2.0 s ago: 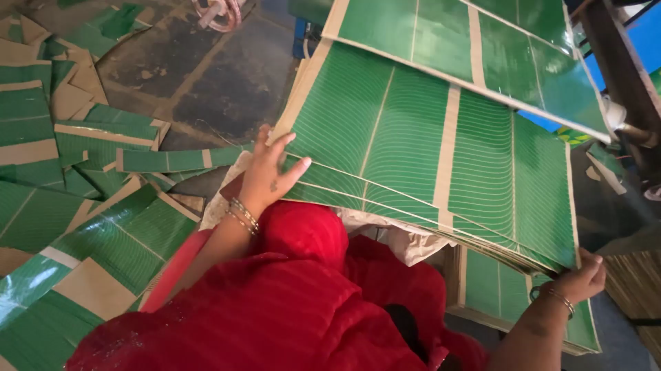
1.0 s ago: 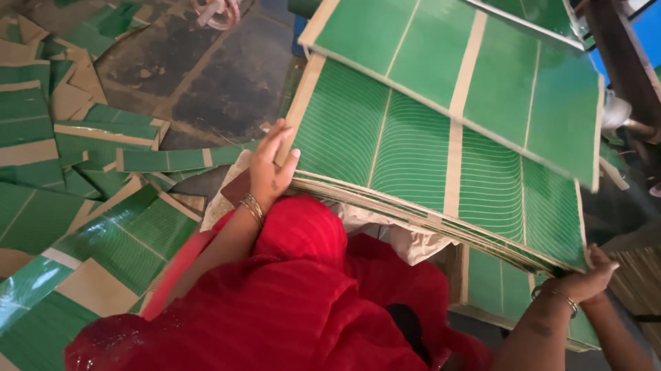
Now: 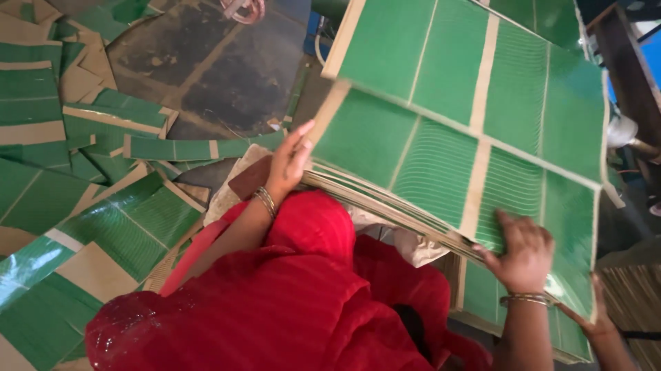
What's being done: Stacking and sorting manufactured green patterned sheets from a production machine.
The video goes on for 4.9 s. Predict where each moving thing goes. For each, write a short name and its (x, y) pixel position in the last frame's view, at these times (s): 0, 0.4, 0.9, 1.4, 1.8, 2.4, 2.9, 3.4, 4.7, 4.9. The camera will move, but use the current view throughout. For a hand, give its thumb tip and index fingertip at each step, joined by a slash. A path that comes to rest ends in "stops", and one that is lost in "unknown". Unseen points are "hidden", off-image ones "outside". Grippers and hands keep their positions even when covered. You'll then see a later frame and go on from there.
stack of green patterned sheets: (460, 191) (529, 258) (617, 310) (640, 319) stops
stack of green patterned sheets: (470, 82) (466, 131) (445, 175) (429, 202) (426, 169) (425, 197) (421, 169) (419, 189) (426, 194) (428, 176)
left hand: (308, 144)/(311, 122) (338, 140)/(338, 114) (310, 158)/(316, 145) (308, 148)/(279, 126) (297, 144)/(293, 136) (286, 145)/(285, 141) (292, 144)/(292, 136) (286, 143)/(280, 132) (291, 145)/(289, 130) (290, 145)/(290, 129)
right hand: (471, 243)/(500, 212) (545, 310)/(568, 270) (548, 313)/(566, 276) (544, 244)/(542, 251) (542, 269)/(542, 270) (557, 267)/(548, 262) (561, 265)/(552, 258) (546, 262)/(540, 258) (566, 269)/(556, 263) (567, 273)/(557, 267)

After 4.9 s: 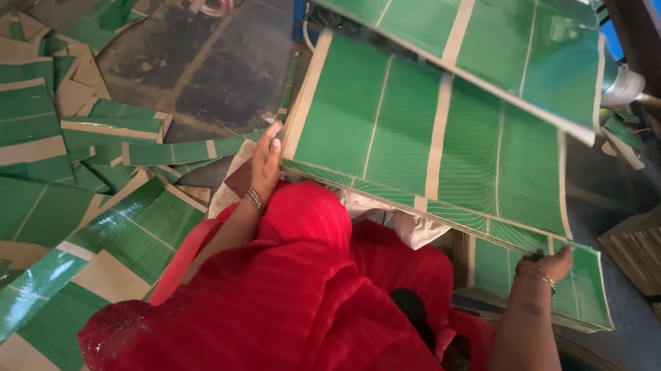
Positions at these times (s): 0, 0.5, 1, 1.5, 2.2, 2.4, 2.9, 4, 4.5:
stack of green patterned sheets: (423, 160) (420, 186) (413, 146) (416, 184) (415, 147) (415, 159) (417, 146) (415, 146) (413, 168)
left hand: (277, 140)/(276, 124) (254, 133)/(243, 119) (272, 141)/(270, 127) (271, 139)/(270, 131) (276, 142)/(277, 135) (273, 141)/(271, 133) (272, 139)/(282, 130) (270, 141)/(279, 133) (259, 136)/(265, 137)
right hand: (573, 248)/(563, 242) (586, 252)/(564, 238) (569, 238)/(551, 231) (576, 242)/(556, 233) (561, 240)/(557, 236) (557, 240)/(559, 240) (563, 242)/(564, 237) (555, 240)/(561, 238) (568, 237)/(561, 231)

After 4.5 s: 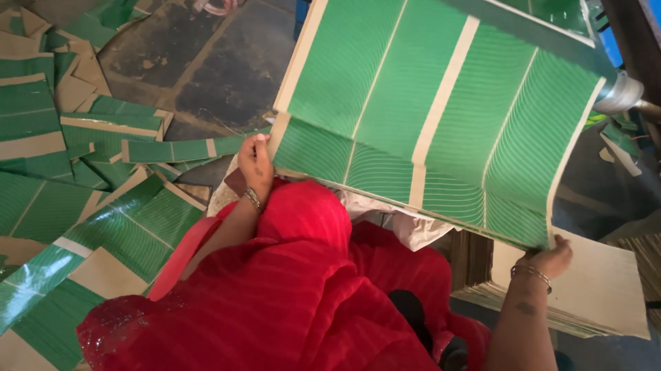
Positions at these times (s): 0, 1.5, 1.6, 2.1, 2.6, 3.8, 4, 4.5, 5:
stack of green patterned sheets: (413, 170) (418, 146) (418, 146) (414, 171) (414, 143) (416, 142) (416, 155) (418, 142) (418, 142)
left hand: (260, 137)/(266, 139) (277, 144)/(280, 133) (275, 141)/(275, 130) (262, 138)/(257, 123) (267, 143)/(262, 129) (276, 139)/(270, 125) (271, 141)/(267, 129) (271, 141)/(270, 122) (278, 142)/(273, 122)
right hand: (567, 239)/(561, 233) (562, 237)/(564, 230) (565, 236)/(564, 230) (566, 236)/(560, 230) (554, 233)/(556, 227) (563, 236)/(555, 226) stops

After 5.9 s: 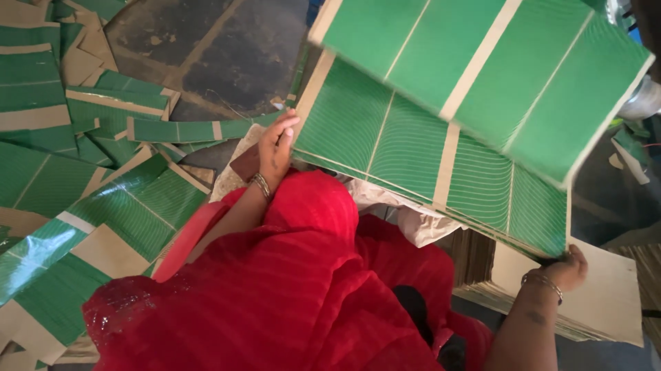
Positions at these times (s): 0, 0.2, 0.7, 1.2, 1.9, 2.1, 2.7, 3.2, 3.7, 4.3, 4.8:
stack of green patterned sheets: (436, 155) (435, 165) (436, 143) (432, 164) (432, 144) (432, 156) (432, 140) (427, 146) (433, 140) (429, 134) (432, 162)
left hand: (290, 130)/(297, 119) (288, 130)/(288, 117) (292, 134)/(293, 119) (289, 131)/(284, 113) (287, 127)/(278, 106) (290, 130)/(289, 111) (270, 123)/(273, 108) (274, 123)/(270, 114) (283, 124)/(285, 110) (284, 127)/(277, 112) (280, 126)/(267, 102)
right hand: (575, 254)/(574, 242) (574, 249)/(575, 244) (568, 250)/(570, 241) (565, 249)/(567, 238) (566, 250)/(568, 240) (567, 248)/(561, 239) (569, 241)/(566, 233) (567, 237)/(571, 229) (581, 249)/(578, 235) (566, 241)/(559, 235) (587, 253)/(575, 244)

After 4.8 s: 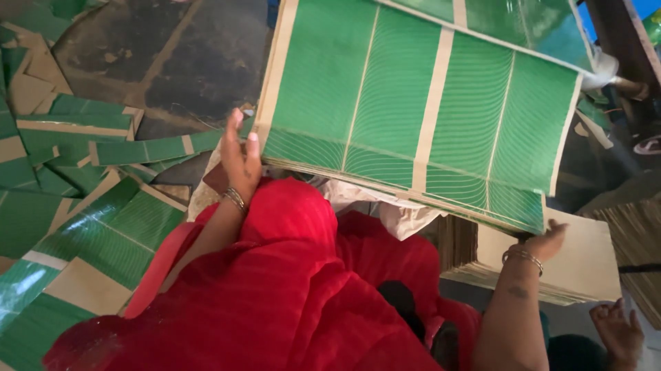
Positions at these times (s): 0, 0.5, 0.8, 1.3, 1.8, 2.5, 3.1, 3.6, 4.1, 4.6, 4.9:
stack of green patterned sheets: (408, 155) (404, 151) (412, 126) (406, 127) (403, 156) (405, 135) (406, 128) (406, 134) (410, 132) (405, 147) (404, 162)
left hand: (252, 134)/(236, 112) (261, 141)/(255, 122) (255, 144)/(244, 117) (259, 141)/(254, 125) (256, 142)/(224, 113) (261, 143)/(259, 131) (256, 148)/(252, 122) (257, 141)/(255, 125) (257, 147)/(244, 115) (257, 146)/(255, 124) (248, 145)/(220, 113)
right hand: (565, 225)/(553, 218) (547, 223)/(551, 218) (564, 226)/(561, 220) (544, 222)/(545, 215) (562, 220)/(559, 215) (545, 224)/(557, 216) (552, 221)/(550, 217) (546, 225)/(549, 217) (576, 231)/(570, 222) (547, 227)/(554, 218) (566, 226)/(557, 215)

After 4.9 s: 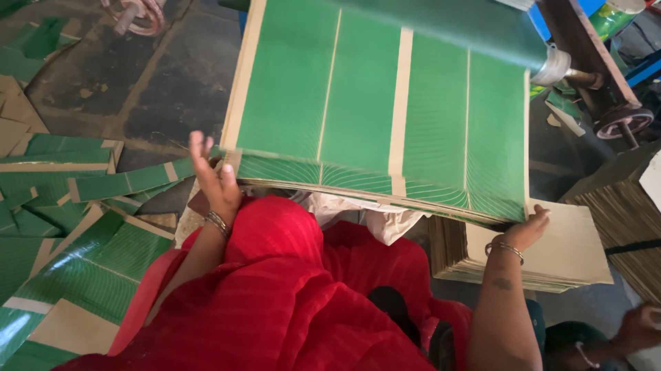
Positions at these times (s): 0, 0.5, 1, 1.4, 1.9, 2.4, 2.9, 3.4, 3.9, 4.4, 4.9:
stack of green patterned sheets: (382, 165) (378, 136) (386, 158) (385, 173) (377, 174) (375, 144) (361, 157) (346, 142) (449, 202) (527, 271) (527, 271)
green patterned sheet: hidden hidden (406, 73) (426, 109) (413, 109) (385, 128) (381, 155) hidden hidden hidden hidden
green patterned sheet: hidden hidden hidden hidden hidden hidden hidden (392, 14) (392, 14) (363, 155) (367, 161)
left hand: (226, 163)/(195, 134) (219, 123)/(200, 101) (242, 13)/(226, 6) (302, 41)/outside (244, 80)/(241, 41) (207, 151)/(189, 129) (240, 169)/(222, 148) (239, 154)/(231, 136) (267, 118)/(225, 94) (231, 176)/(216, 159) (240, 40)/(221, 30)
right hand: (545, 211)/(535, 202) (524, 209)/(525, 203) (534, 216)/(534, 211) (544, 221)/(533, 210) (571, 226)/(558, 212) (538, 197)/(511, 196) (504, 181)/(521, 176) (394, 212)/(415, 169) (482, 244)/(505, 223) (414, 242)/(428, 191) (434, 218)/(445, 185)

